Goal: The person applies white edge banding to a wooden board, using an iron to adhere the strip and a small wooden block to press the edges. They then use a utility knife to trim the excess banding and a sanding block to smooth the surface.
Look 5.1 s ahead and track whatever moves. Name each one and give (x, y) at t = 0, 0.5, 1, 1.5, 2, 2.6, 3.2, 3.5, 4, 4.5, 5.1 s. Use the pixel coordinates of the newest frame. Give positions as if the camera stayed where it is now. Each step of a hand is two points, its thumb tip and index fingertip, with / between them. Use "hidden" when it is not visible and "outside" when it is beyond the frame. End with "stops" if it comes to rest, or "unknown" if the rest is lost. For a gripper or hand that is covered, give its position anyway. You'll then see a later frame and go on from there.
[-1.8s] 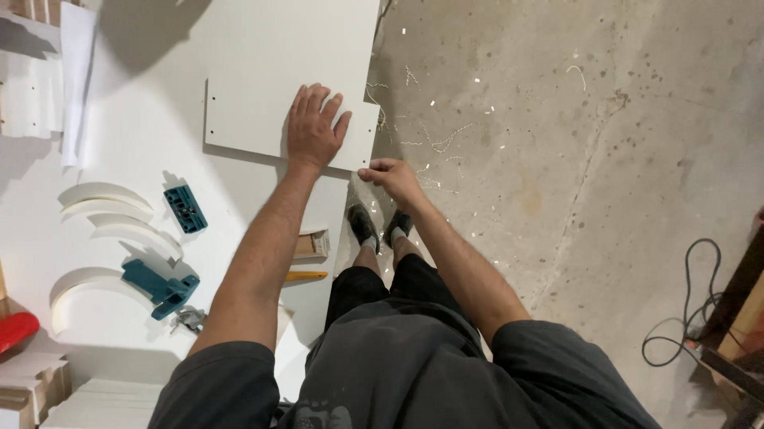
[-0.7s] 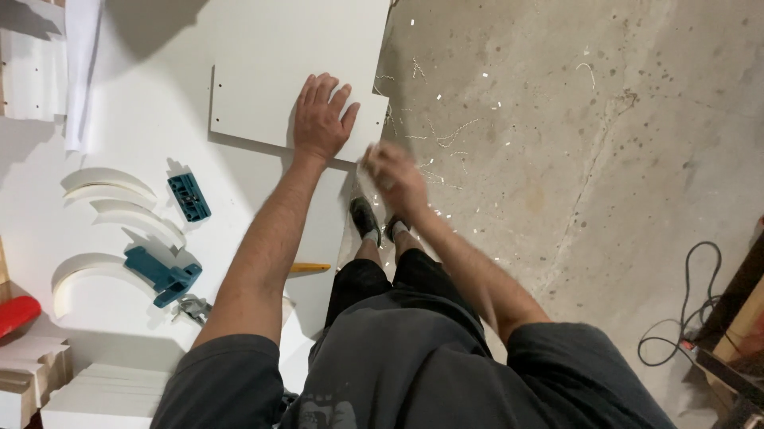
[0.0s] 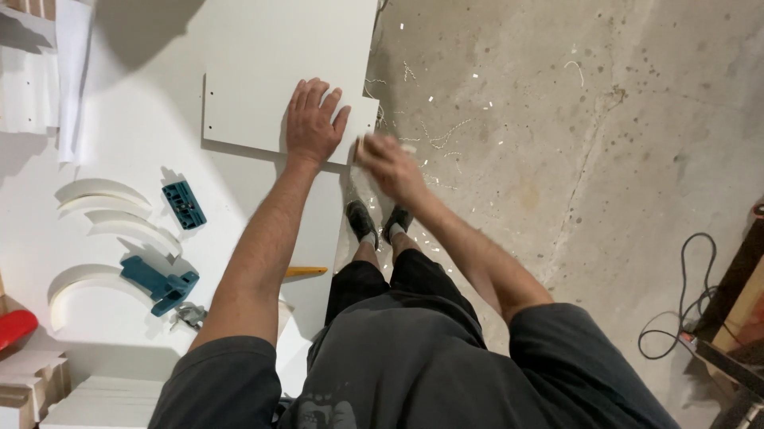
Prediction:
white board with drilled holes: (289, 120) (289, 120) (289, 120) (295, 117) (286, 116) (181, 154) (205, 156) (182, 155) (172, 167) (154, 172) (176, 170)
small wooden sanding block: (368, 150) (334, 195) (299, 243) stops
short white edge banding strip: (134, 223) (134, 223) (134, 223) (134, 223) (134, 223) (134, 223) (134, 223) (134, 223) (134, 223) (114, 216) (145, 179)
left hand: (348, 105)/(341, 91) (349, 106)/(341, 91) (354, 105)/(343, 90) (354, 104)/(343, 89) (334, 96)/(324, 78) (180, 159)/(174, 168) (243, 159)/(228, 175) (222, 159)/(203, 174) (181, 207)/(181, 207) (152, 202)/(159, 200) (174, 248)/(185, 243)
right hand: (366, 162)/(354, 153) (300, 246)/(301, 240) (364, 159)/(370, 158) (368, 127)/(373, 125) (367, 109)/(367, 108) (292, 72)/(290, 71) (168, 126)/(152, 116) (147, 137)/(153, 113) (147, 123)/(122, 118) (141, 124)/(120, 128) (137, 115)/(95, 122)

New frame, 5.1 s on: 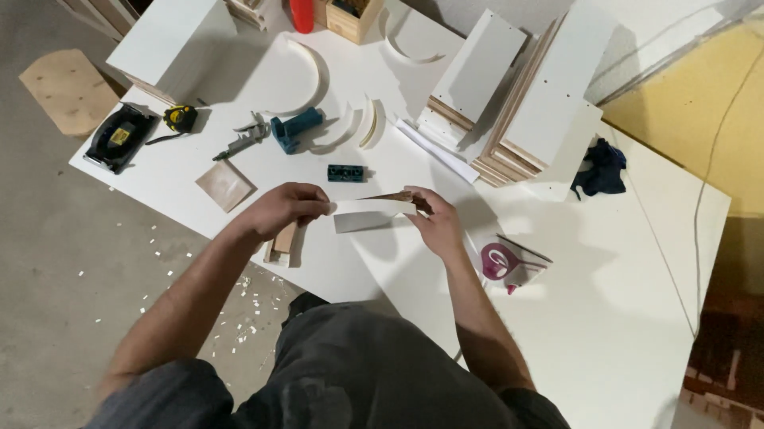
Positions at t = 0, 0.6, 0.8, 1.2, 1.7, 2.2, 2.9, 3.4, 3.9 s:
white board with drilled holes: (370, 216) (371, 223) (375, 225) (375, 222) (370, 218) (369, 200) (370, 215) stops
long folded white paper: (436, 150) (436, 150) (436, 150) (436, 150) (436, 150) (436, 151) (366, 195) stops
left hand: (327, 209)/(327, 213) (332, 221)/(329, 198) (339, 223)/(346, 216) (338, 220)/(345, 215) (344, 192)/(345, 187) (410, 156)/(410, 155) (325, 180)/(336, 178) (336, 202)/(336, 181) (344, 197)/(347, 195)
right hand: (405, 210)/(407, 189) (408, 210)/(404, 208) (409, 215)/(407, 208) (409, 217)/(408, 212) (406, 216)/(406, 209) (404, 206)/(403, 197) (410, 197)/(415, 194) (404, 199)/(408, 187) (418, 197)/(420, 188)

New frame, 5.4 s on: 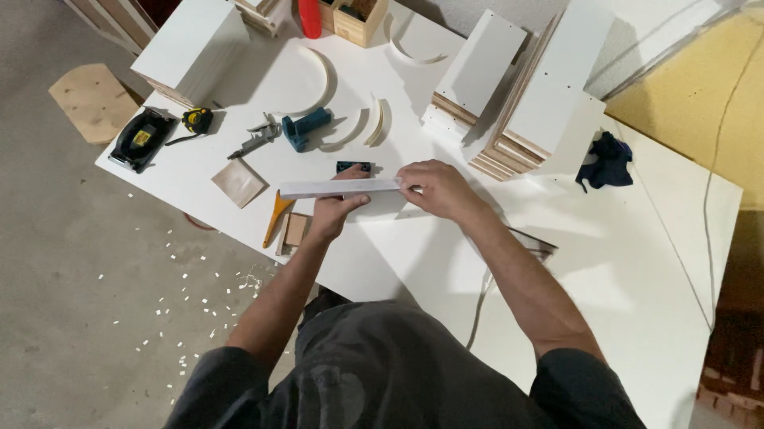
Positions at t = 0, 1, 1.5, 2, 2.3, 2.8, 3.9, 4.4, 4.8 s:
long folded white paper: (352, 186) (361, 189) (360, 188) (358, 188) (349, 190) (308, 201) (348, 189) (308, 200) (343, 191)
purple and white clothes iron: (531, 248) (524, 236) (467, 191) (435, 182) (394, 184) (344, 191) (398, 183) (341, 186) (387, 183)
right hand: (400, 190)/(408, 191) (500, 260)/(511, 253) (471, 184)/(502, 175) (429, 177)/(457, 159) (382, 177)/(418, 159) (333, 185)/(365, 162) (389, 177)/(422, 158) (330, 183)/(360, 162) (379, 179)/(411, 158)

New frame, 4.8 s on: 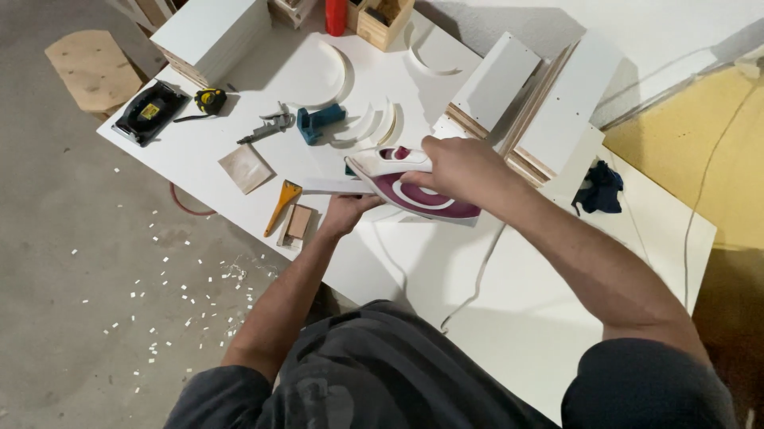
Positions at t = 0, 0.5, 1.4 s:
long folded white paper: (355, 187) (372, 188) (316, 194)
purple and white clothes iron: (413, 182) (455, 186) (364, 178)
right hand: (405, 177)/(434, 161) (451, 180)/(479, 166) (352, 174)/(376, 155)

